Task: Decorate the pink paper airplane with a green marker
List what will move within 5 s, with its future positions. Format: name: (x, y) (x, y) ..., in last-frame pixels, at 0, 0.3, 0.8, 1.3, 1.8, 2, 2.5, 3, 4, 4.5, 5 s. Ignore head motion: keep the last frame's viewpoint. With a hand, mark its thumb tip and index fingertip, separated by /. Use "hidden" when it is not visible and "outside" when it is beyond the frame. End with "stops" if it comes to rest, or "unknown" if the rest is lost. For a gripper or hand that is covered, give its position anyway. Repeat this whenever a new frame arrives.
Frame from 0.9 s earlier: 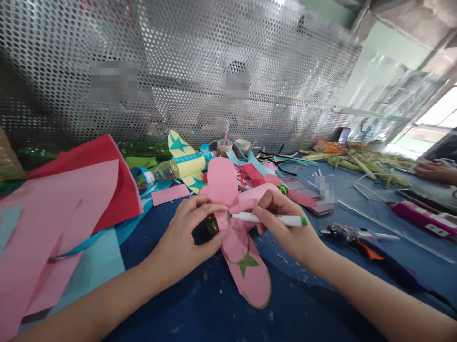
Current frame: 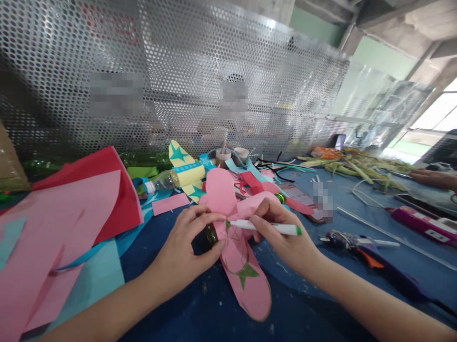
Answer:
right hand: (247, 217)/(262, 227) (247, 218)/(262, 228) (257, 213)/(270, 225) (249, 225)/(264, 233) (247, 226)/(262, 234) (246, 226)/(261, 235) (246, 226)/(261, 234) (245, 225)/(262, 234) (247, 224)/(265, 233) stops

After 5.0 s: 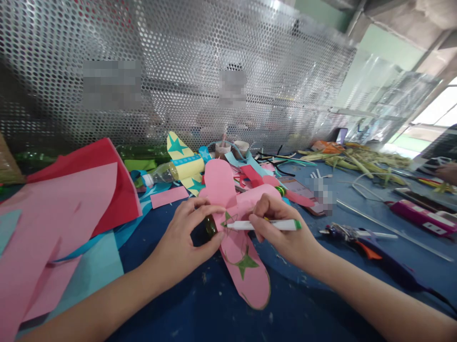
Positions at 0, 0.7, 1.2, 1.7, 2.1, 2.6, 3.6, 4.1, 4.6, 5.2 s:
white marker with green end: (264, 225) (264, 225) (265, 225) (264, 224) (264, 223) (264, 222) (263, 223) (265, 225) (265, 224) (279, 207)
right hand: (249, 217)/(266, 224) (250, 215)/(266, 224) (250, 215)/(267, 224) (249, 214)/(266, 223) (246, 213)/(265, 223) (247, 212)/(265, 222) (246, 213)/(265, 223) (249, 214)/(266, 223) (250, 214)/(267, 223) (270, 192)/(274, 208)

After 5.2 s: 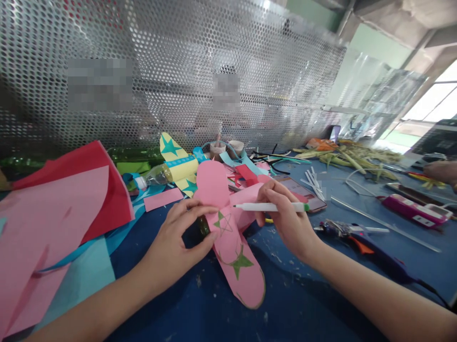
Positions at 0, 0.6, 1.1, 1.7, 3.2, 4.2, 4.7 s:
white marker with green end: (271, 207) (264, 214) (267, 218) (265, 218) (259, 222) stops
right hand: (262, 193)/(266, 208) (246, 208)/(260, 210) (249, 205)/(262, 216) (253, 197)/(257, 217) (244, 213)/(258, 221) (245, 214)/(258, 223) (245, 215)/(259, 225)

